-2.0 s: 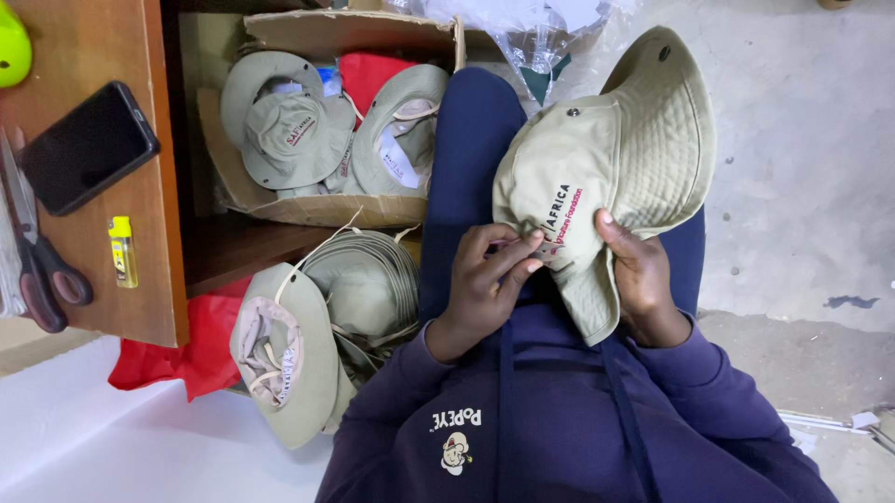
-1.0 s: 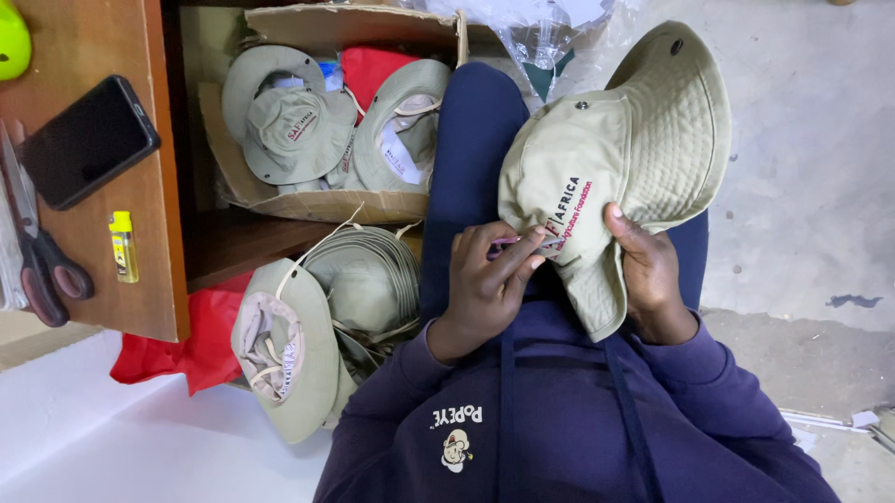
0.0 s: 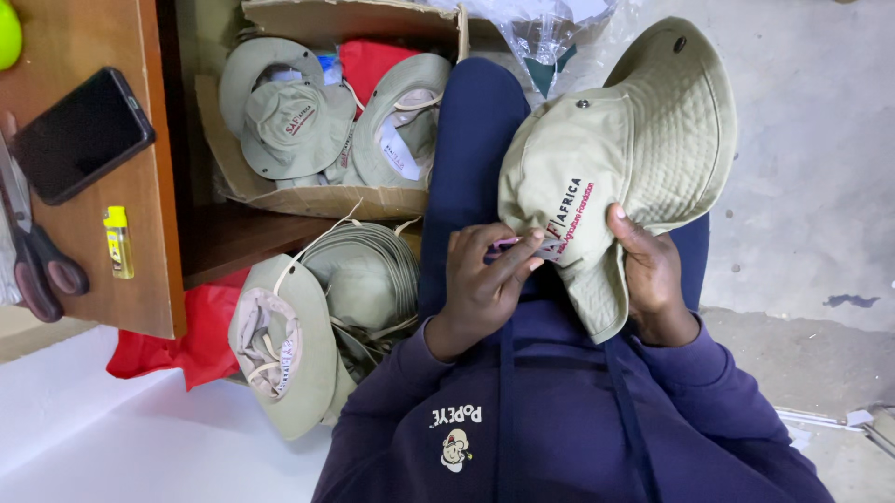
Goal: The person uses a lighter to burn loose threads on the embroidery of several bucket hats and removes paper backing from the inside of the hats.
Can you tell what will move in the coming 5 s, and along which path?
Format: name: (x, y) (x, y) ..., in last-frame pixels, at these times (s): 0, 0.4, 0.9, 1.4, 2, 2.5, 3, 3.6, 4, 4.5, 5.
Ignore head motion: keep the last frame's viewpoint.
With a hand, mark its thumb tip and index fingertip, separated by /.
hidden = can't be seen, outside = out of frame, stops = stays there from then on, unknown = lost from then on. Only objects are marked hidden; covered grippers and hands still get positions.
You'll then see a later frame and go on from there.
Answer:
pink thread snips: (515, 245) (525, 245) (513, 241) (510, 243) (516, 243) (504, 240) (514, 247) (444, 220) (374, 242) (508, 255) (510, 251)
left hand: (538, 262)/(542, 236) (539, 260)/(543, 233) (538, 246)/(545, 231) (526, 261)/(533, 237) (531, 261)/(537, 243) (528, 261)/(532, 241) (535, 262)/(542, 243) (451, 225)/(452, 200) (402, 240)/(370, 230) (537, 263)/(533, 234) (539, 264)/(535, 234)
right hand: (608, 212)/(597, 198) (615, 212)/(605, 196) (610, 212)/(598, 192) (612, 209)/(589, 188) (613, 211)/(591, 191) (610, 214)/(587, 191) (608, 212)/(591, 190) (625, 226)/(624, 209) (613, 248)/(603, 222) (616, 212)/(603, 201) (613, 212)/(600, 202)

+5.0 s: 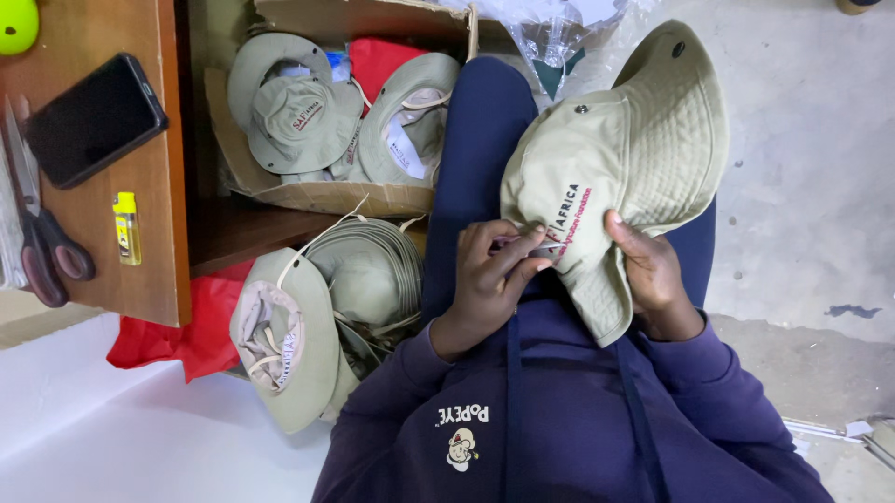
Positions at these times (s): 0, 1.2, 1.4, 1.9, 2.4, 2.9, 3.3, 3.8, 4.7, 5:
khaki embroidered bucket hat: (614, 175) (614, 175) (615, 175) (615, 176) (614, 183) (610, 170) (634, 166) (622, 178) (658, 161) (639, 169)
pink thread snips: (523, 246) (520, 234) (520, 238) (519, 239) (417, 193) (102, 234) (91, 279) (99, 264) stops
yellow lighter: (127, 228) (127, 228) (127, 228) (127, 228) (127, 228) (127, 228) (124, 197) (540, 389) (546, 219) (531, 235)
left hand: (547, 262)/(544, 232) (543, 250)/(546, 229) (545, 253)/(548, 233) (546, 253)/(549, 233) (416, 207)/(427, 204) (89, 242)/(80, 242) (121, 201)/(121, 215) (528, 436)/(560, 439) (552, 230)/(562, 213) (532, 212)/(542, 250)
right hand: (621, 213)/(608, 204) (607, 216)/(592, 200) (607, 218)/(593, 199) (597, 226)/(578, 204) (628, 268)/(626, 239) (600, 259)/(592, 247) (606, 257)/(611, 238) (591, 271)/(595, 232) (623, 256)/(629, 216) (592, 274)/(579, 253)

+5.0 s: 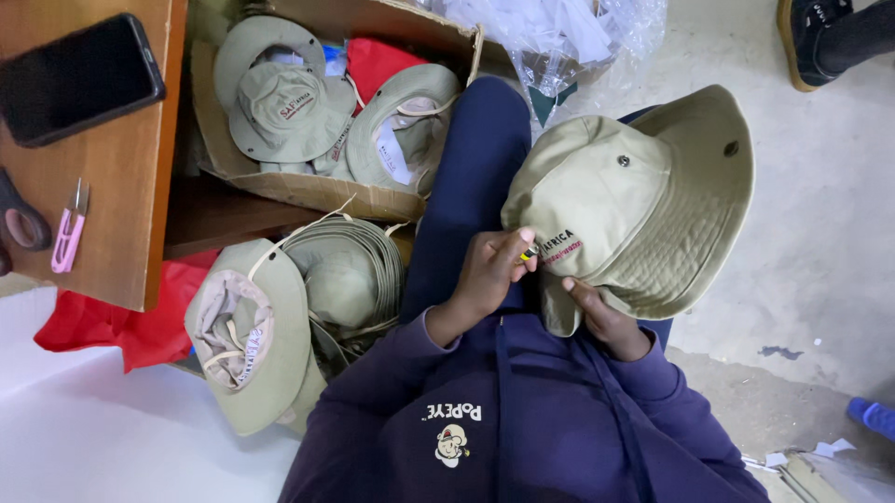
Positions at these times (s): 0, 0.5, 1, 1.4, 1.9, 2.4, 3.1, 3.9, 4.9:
left hand: (532, 230)/(536, 268) (534, 235)/(539, 269) (527, 226)/(535, 267) (523, 227)/(531, 268) (516, 221)/(530, 267) (526, 223)/(536, 267) (519, 229)/(527, 264) (530, 232)/(531, 267) (521, 221)/(524, 256)
right hand: (576, 296)/(566, 274) (570, 289)/(559, 272) (576, 284)/(562, 264) (574, 289)/(564, 277) (576, 289)/(561, 275) (539, 274)/(535, 248) (554, 291)/(566, 285) (545, 283)/(568, 269) (577, 268)/(565, 253)

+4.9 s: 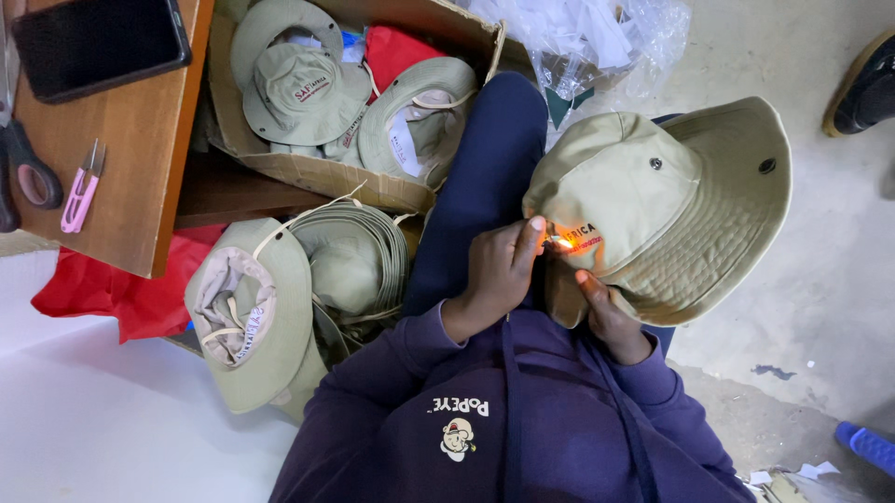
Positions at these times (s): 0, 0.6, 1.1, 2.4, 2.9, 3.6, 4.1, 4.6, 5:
khaki embroidered bucket hat: (654, 207) (668, 200) (671, 198) (624, 192) (569, 155) (528, 184) (551, 188) (562, 197) (566, 194)
yellow lighter: (544, 242) (549, 228) (567, 239) (387, 152) (121, 124) (131, 146) stops
white paper backing: hidden hidden hidden hidden (543, 227) (524, 240) (555, 240) (568, 255) (564, 269)
left hand: (539, 216)/(537, 252) (544, 217)/(542, 248) (558, 228)/(547, 260) (371, 166)/(385, 151) (141, 127)/(79, 109) (503, 244)/(511, 223) (528, 224)/(523, 218) (543, 249)/(543, 246) (562, 252)/(560, 248)
right hand: (587, 269)/(576, 253) (613, 272)/(644, 236) (619, 267)/(647, 231) (583, 281)/(593, 275) (522, 273)/(522, 268) (519, 301)/(514, 269) (561, 231)/(569, 234) (574, 251)/(582, 219) (573, 249)/(571, 243)

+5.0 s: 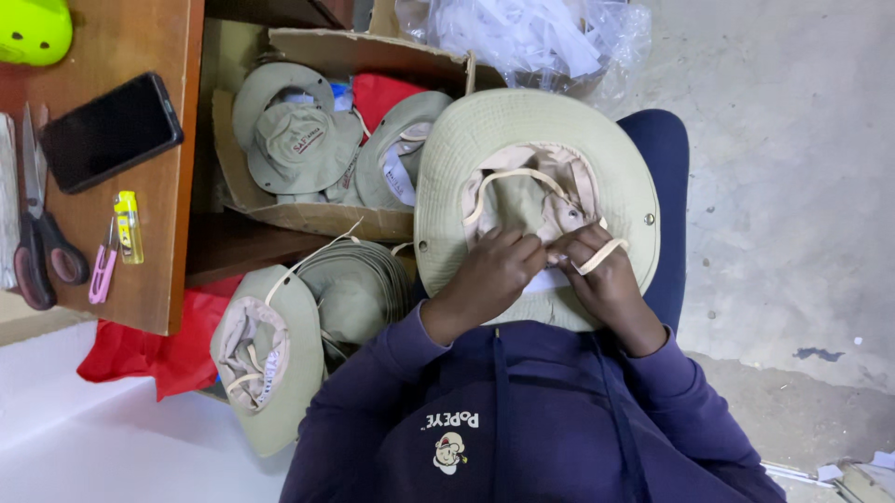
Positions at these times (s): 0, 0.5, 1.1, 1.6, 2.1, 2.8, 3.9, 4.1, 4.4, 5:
khaki embroidered bucket hat: (536, 207) (547, 205) (572, 211) (556, 217) (551, 223) (550, 224) (547, 218) (544, 204) (543, 225) (548, 217)
white paper backing: (545, 278) (566, 268) (555, 269) (519, 260) (525, 275) (544, 283) (526, 277) (519, 261) (514, 269) (519, 258)
left hand: (541, 262)/(538, 258) (545, 264)/(545, 261) (486, 225)/(494, 234) (464, 214)/(474, 205) (514, 253)/(516, 245) (502, 269)/(514, 267) (491, 278)/(497, 280) (499, 251)/(490, 247) (498, 239)/(495, 245) (519, 269)/(512, 277)
right hand: (552, 258)/(550, 252) (587, 233)/(583, 238) (611, 260)/(602, 267) (554, 277)/(554, 280) (537, 266)/(544, 230) (523, 251)/(519, 253) (507, 252)/(523, 250) (525, 225)/(529, 241) (493, 225)/(507, 242) (500, 197)/(502, 216)

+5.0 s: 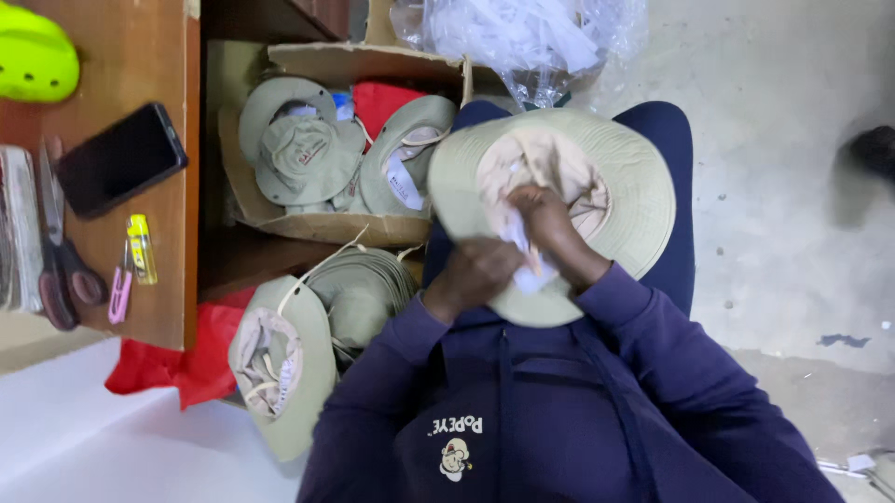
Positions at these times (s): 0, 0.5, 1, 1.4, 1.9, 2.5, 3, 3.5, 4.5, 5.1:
khaki embroidered bucket hat: (552, 214) (554, 191) (557, 192) (554, 180) (558, 183) (561, 180) (555, 180) (562, 191) (525, 346) (486, 335)
white paper backing: (524, 256) (517, 248) (523, 246) (465, 310) (529, 244) (528, 248) (533, 278) (478, 90) hidden hidden
left hand: (524, 268)/(517, 277) (500, 230)/(498, 220) (517, 242)/(512, 250) (480, 287)/(477, 288) (518, 228)/(520, 211) (522, 211)/(524, 224) (529, 251)/(526, 254) (478, 71)/(488, 79) (352, 137)/(351, 142) (363, 155)/(373, 145)
right hand: (504, 195)/(507, 214) (501, 185)/(514, 208) (506, 172)/(513, 193) (509, 168)/(504, 183) (599, 142)/(594, 141) (526, 223)/(520, 208) (495, 202)/(513, 212) (502, 203)/(518, 216) (468, 414)/(479, 419) (452, 360)/(467, 368)

